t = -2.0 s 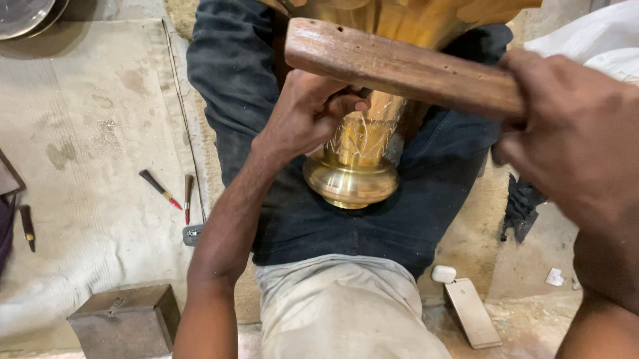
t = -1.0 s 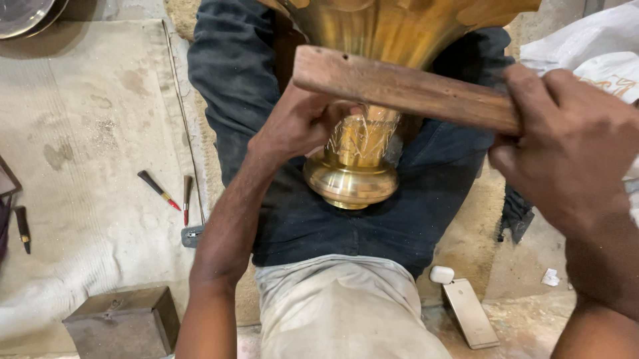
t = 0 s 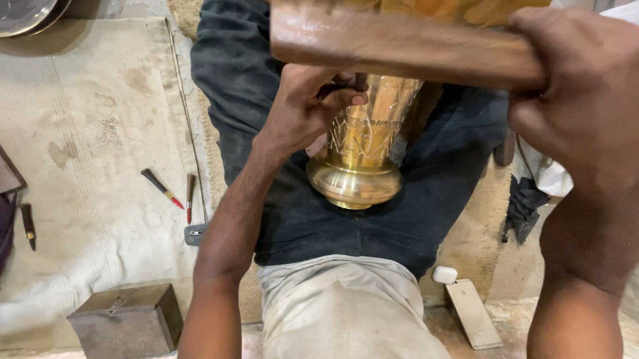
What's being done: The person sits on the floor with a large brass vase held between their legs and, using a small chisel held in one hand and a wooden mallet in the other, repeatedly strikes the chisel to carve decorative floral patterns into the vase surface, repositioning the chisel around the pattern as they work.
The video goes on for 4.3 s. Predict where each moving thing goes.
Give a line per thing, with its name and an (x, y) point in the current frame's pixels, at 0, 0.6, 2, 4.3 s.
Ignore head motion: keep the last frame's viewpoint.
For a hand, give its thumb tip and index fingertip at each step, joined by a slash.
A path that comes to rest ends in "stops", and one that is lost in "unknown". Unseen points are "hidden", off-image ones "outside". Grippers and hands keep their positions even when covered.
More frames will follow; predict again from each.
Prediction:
wooden mallet: (411, 48) (407, 52) (436, 41) (485, 103)
right hand: (510, 76)/(515, 26) (515, 91)/(517, 40) (515, 95)/(529, 70) (457, 153)/(472, 128)

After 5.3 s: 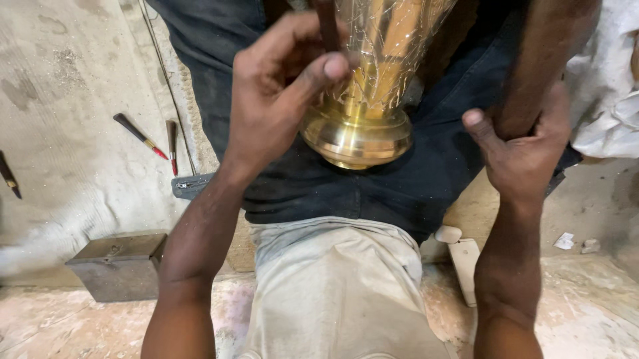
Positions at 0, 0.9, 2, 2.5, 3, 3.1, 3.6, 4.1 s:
wooden mallet: (544, 55) (507, 63) (317, 36) (317, 47) (319, 35) (372, 45) (368, 51) (338, 43)
small steel chisel: (329, 30) (380, 54) hidden hidden hidden hidden hidden hidden
left hand: (341, 70)/(340, 39) (382, 80)/(385, 31) (352, 77)/(342, 53) (354, 76)/(347, 54) (344, 83)/(350, 66) (348, 82)/(349, 64) (358, 83)/(354, 58) (359, 86)/(359, 65)
right hand: (469, 118)/(518, 86) (479, 89)/(508, 60) (499, 88)/(517, 53) (508, 95)/(524, 57) (511, 101)/(523, 64) (511, 101)/(522, 63) (514, 105)/(523, 66) (514, 111)/(518, 71)

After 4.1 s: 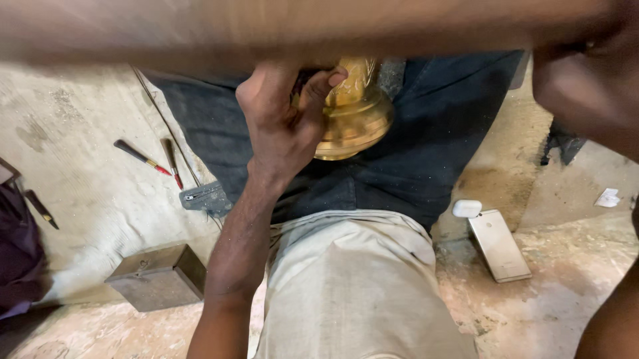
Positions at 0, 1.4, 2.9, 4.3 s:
wooden mallet: (310, 28) (217, 3) outside outside
left hand: (336, 70)/(328, 48) (331, 32)/outside (344, 27)/outside (351, 38)/outside
right hand: (516, 64)/(513, 16) (480, 29)/(516, 25) (498, 8)/(524, 2) outside

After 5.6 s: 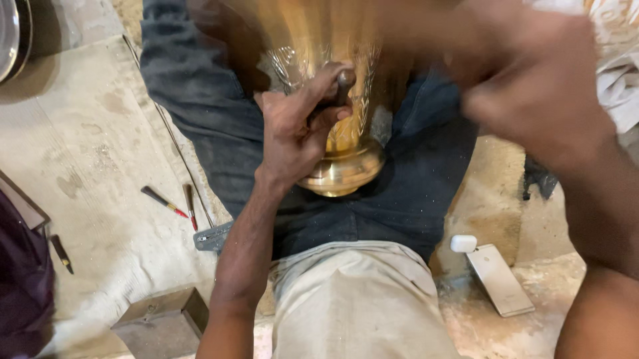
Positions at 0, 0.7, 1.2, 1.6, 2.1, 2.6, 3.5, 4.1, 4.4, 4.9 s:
wooden mallet: (394, 25) (373, 31) (423, 8) (452, 27) (361, 45) (374, 86) (399, 51) (434, 71) (407, 99) (399, 98)
small steel chisel: (342, 90) (349, 103) (318, 112) (307, 95) (352, 105) (354, 103) (357, 100) (357, 107) hidden hidden
left hand: (349, 110)/(344, 68) (348, 123)/(348, 93) (335, 125)/(328, 95) (330, 116)/(313, 79) (348, 122)/(356, 79) (338, 123)/(352, 86) (347, 121)/(358, 83) (343, 127)/(351, 108) (343, 126)/(355, 103) (330, 112)/(331, 95)
right hand: (467, 71)/(471, 38) (477, 74)/(465, 39) (468, 72)/(471, 27) (433, 81)/(474, 37) (436, 85)/(456, 60) (467, 94)/(466, 62) (459, 93)/(472, 76) (477, 125)/(479, 85) (478, 127)/(481, 88) (467, 128)/(469, 89)

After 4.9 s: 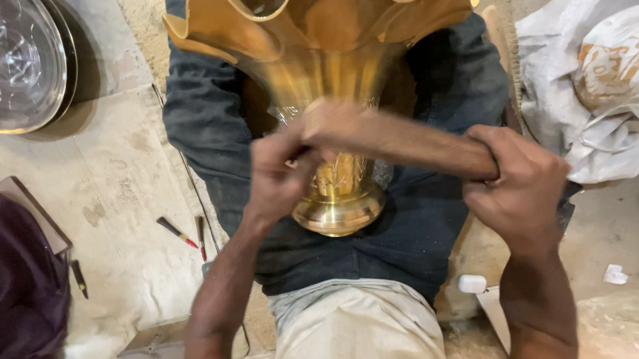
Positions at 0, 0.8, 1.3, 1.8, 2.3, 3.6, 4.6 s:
wooden mallet: (401, 140) (404, 59) (451, 65) (514, 62) (393, 79) (390, 98) (393, 102)
left hand: (334, 152)/(335, 138) (345, 134)/(354, 105) (354, 132)/(352, 106) (356, 133)/(354, 103) (346, 135)/(356, 103) (356, 137)/(356, 112) (357, 140)/(359, 116)
right hand: (469, 169)/(468, 133) (463, 95)/(473, 79) (463, 113)/(469, 94) (475, 112)/(480, 101) (468, 116)/(475, 82) (480, 117)/(481, 88) (483, 124)/(480, 100)

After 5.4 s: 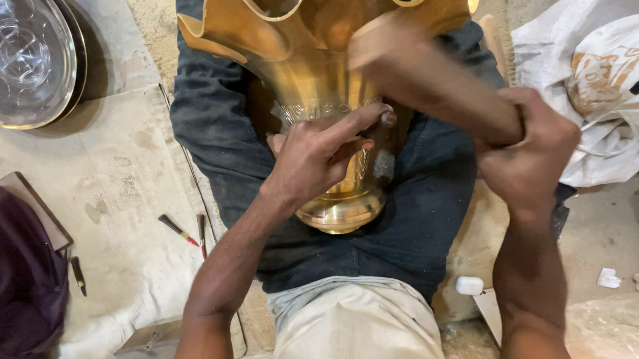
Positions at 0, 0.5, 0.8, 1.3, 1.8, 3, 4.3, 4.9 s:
wooden mallet: (437, 82) (415, 87) (442, 82) (468, 76) (457, 81) (351, 109) (366, 120) (353, 128)
left hand: (371, 145)/(382, 106) (368, 144)/(381, 110) (367, 144)/(379, 106) (362, 143)/(380, 105) (360, 144)/(377, 110) (343, 145)/(339, 132) (336, 147)/(342, 139) (340, 149)/(340, 142)
right hand: (474, 131)/(485, 111) (474, 130)/(480, 108) (472, 134)/(479, 107) (466, 139)/(476, 120) (462, 146)/(480, 132) (446, 112)/(449, 81) (476, 128)/(467, 94) (467, 128)/(460, 99)

